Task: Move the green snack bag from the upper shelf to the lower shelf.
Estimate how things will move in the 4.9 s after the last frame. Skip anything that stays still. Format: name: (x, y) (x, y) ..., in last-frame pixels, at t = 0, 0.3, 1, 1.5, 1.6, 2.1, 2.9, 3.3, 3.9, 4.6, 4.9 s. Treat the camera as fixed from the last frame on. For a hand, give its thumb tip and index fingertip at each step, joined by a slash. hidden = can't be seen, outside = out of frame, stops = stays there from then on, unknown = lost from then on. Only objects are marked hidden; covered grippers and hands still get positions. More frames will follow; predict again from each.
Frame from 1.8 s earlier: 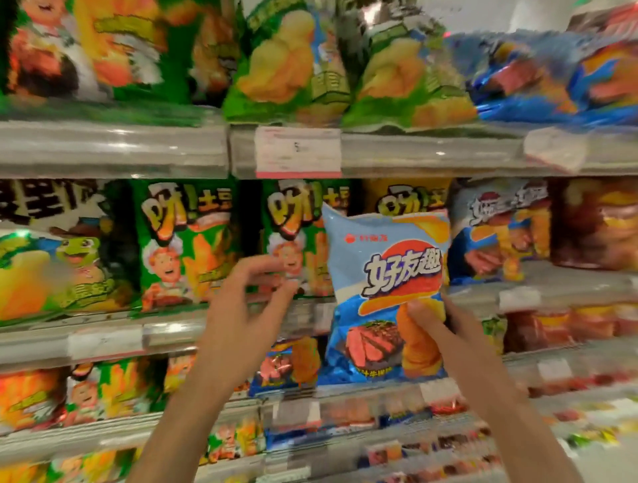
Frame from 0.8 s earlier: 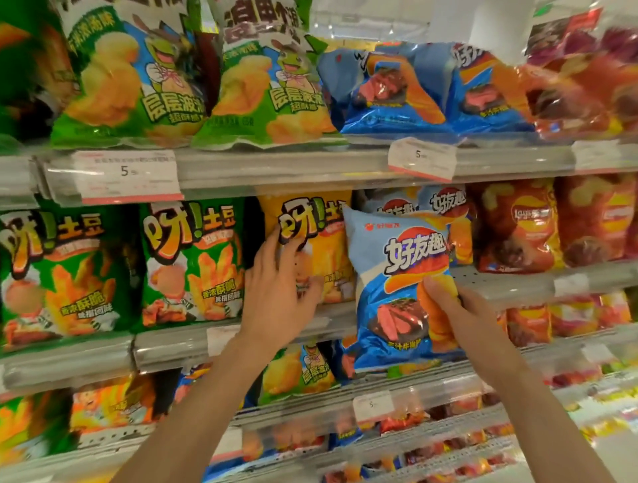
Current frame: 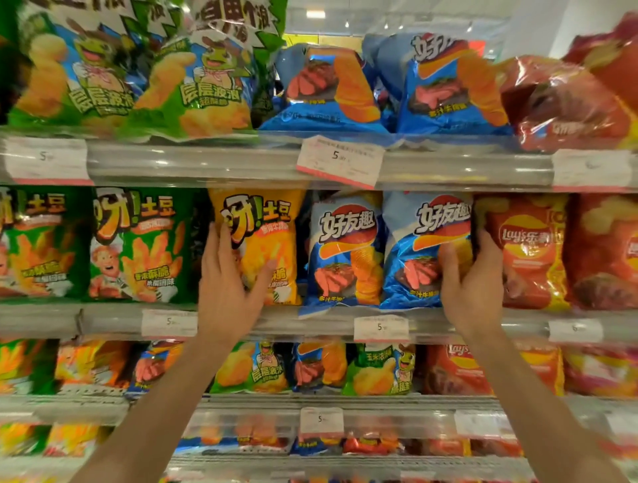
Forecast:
yellow potato stick bag: (259, 244) (259, 244) (259, 244) (258, 246) (255, 246) (255, 241) (248, 301) (202, 343) outside outside outside
left hand: (272, 259)/(222, 222) (270, 258)/(223, 224) (270, 262)/(225, 229) (235, 255)/(205, 226) (235, 254)/(204, 227) (231, 249)/(212, 225) (207, 324)/(200, 294) (95, 378)/(108, 348) outside outside outside
right hand: (448, 245)/(478, 231) (399, 266)/(439, 229) (404, 280)/(451, 239) (385, 256)/(385, 254) (323, 270)/(323, 265) (271, 250)/(288, 242) (254, 309)/(263, 292) (202, 363)/(217, 331) outside outside outside

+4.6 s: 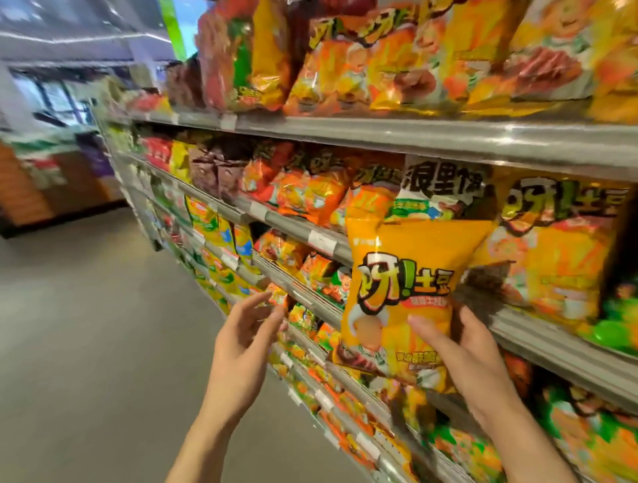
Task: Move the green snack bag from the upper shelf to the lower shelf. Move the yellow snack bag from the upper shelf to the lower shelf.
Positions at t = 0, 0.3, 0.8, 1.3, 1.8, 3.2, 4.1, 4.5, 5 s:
yellow potato stick bag: (407, 299) (336, 261) (318, 235) (390, 243) (439, 244) (402, 208) (406, 207) (423, 204) (423, 204)
green and white corn snack bag with turtle: (444, 191) (444, 191) (444, 191) (444, 191) (415, 209) (326, 198) (326, 198) (345, 240) (386, 279)
left hand: (280, 312)/(276, 293) (244, 276)/(242, 263) (265, 238)/(271, 233) (342, 227)/(345, 220) (416, 216)/(407, 210) (309, 201)/(317, 194) (315, 209)/(313, 196) (329, 254)/(328, 239) (363, 299)/(369, 280)
right hand: (416, 317)/(424, 292) (340, 272)/(375, 254) (313, 251)/(342, 247) (407, 269)/(405, 252) (466, 265)/(481, 257) (417, 211)/(472, 191) (407, 229)/(442, 208) (441, 309)/(446, 300) (540, 470)/(541, 460)

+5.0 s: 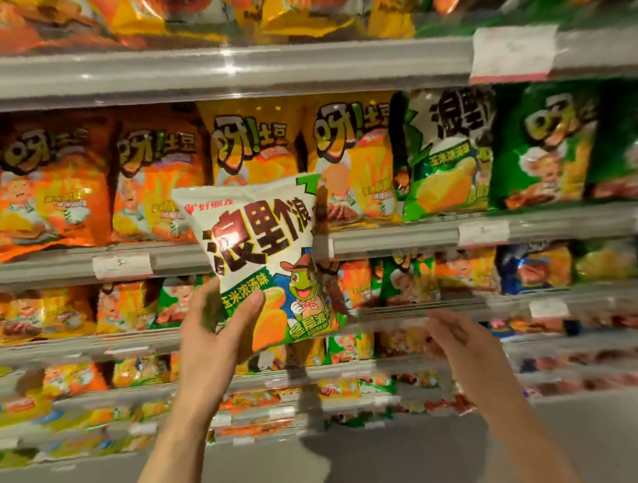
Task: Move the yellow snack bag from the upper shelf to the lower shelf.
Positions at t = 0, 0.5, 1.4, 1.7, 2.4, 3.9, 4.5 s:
green and white corn snack bag with turtle: (264, 261) (386, 265) outside outside outside stops
left hand: (257, 299)/(237, 274) (379, 299)/(347, 267) outside outside outside outside outside
right hand: (430, 322)/(427, 315) (551, 346)/(545, 338) outside outside outside outside outside

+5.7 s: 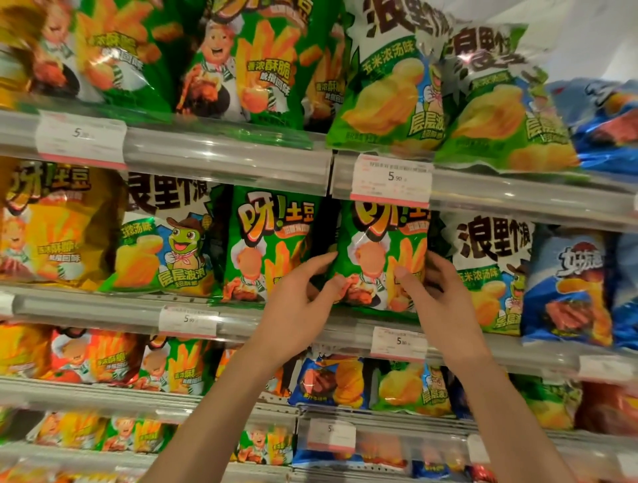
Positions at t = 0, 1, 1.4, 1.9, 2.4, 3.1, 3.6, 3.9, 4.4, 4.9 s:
green potato stick bag with chef: (381, 259) (311, 292) (300, 290) (307, 290) (380, 303) (478, 319) (465, 319) (421, 313) (283, 290) (162, 254)
green and white corn snack bag with turtle: (164, 237) (164, 237) (165, 235) (140, 236) (246, 273) (386, 261) (383, 261) (378, 256) stops
left hand: (340, 275)/(335, 249) (193, 262)/(182, 248) (166, 236)/(148, 237) (132, 229)/(109, 222) (237, 289)/(212, 268) (397, 256)/(348, 239) (377, 268)/(338, 235) (380, 304)/(376, 279) (247, 295)/(243, 263) (105, 236)/(100, 215)
right hand: (399, 269)/(418, 249) (308, 308)/(319, 294) (295, 319)/(310, 298) (305, 312)/(317, 291) (408, 333)/(398, 301) (525, 336)/(500, 316) (510, 340)/(489, 314) (459, 336)/(443, 313) (302, 314)/(309, 290) (258, 277)/(305, 233)

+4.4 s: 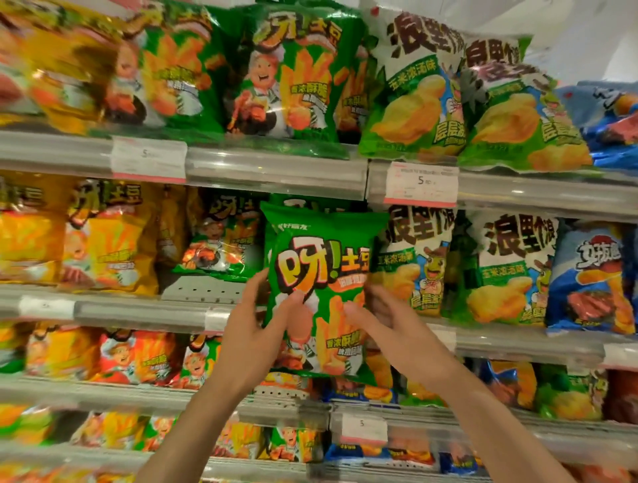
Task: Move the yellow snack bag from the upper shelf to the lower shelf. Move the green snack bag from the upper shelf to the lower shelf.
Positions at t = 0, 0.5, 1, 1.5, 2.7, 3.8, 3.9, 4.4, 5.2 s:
green potato stick bag with chef: (321, 289) (200, 259) (217, 244) stops
left hand: (298, 292)/(288, 264) (164, 244)/(156, 226) (183, 219)/(167, 202) (199, 243)/(191, 222) (212, 275)/(205, 258) (372, 404)/(385, 403) (398, 410)/(410, 407) (461, 393)/(453, 374) (463, 402)/(439, 365)
right hand: (349, 306)/(348, 287) (298, 278)/(338, 236) (301, 277)/(335, 237) (294, 278)/(335, 228) (323, 302)/(335, 279) (512, 428)/(504, 423) (537, 429)/(529, 423) (580, 393)/(602, 384) (570, 388)/(582, 370)

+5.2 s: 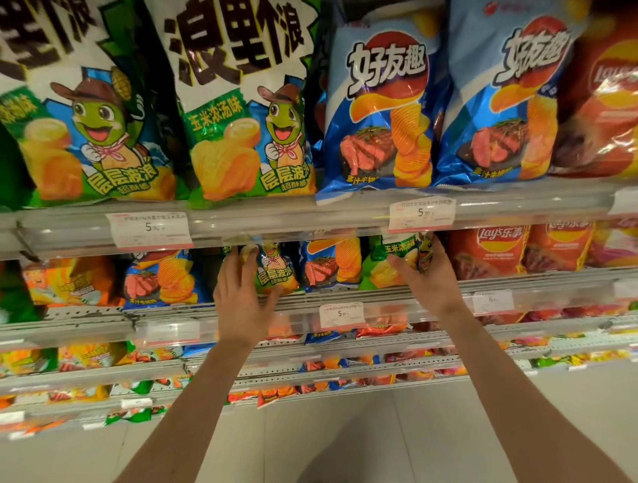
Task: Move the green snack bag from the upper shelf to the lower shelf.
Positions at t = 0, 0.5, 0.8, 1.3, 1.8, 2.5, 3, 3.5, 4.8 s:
blue steak-flavor chip bag: (162, 279) (162, 279) (162, 279) (162, 279) (165, 277) (186, 301) (269, 315) (334, 297) (314, 280)
left hand: (279, 289)/(254, 255) (257, 268)/(215, 250) (243, 272)/(217, 253) (143, 286)/(120, 275) (132, 265)/(125, 257) (158, 313)/(144, 293) (260, 319)/(246, 300) (329, 313)/(311, 285) (308, 276)/(282, 252)
right hand: (390, 257)/(416, 235) (389, 262)/(435, 242) (370, 286)/(389, 256) (213, 289)/(210, 279) (188, 272)/(196, 265) (197, 301)/(205, 283) (295, 339)/(290, 307) (361, 317)/(357, 297) (401, 249)/(424, 251)

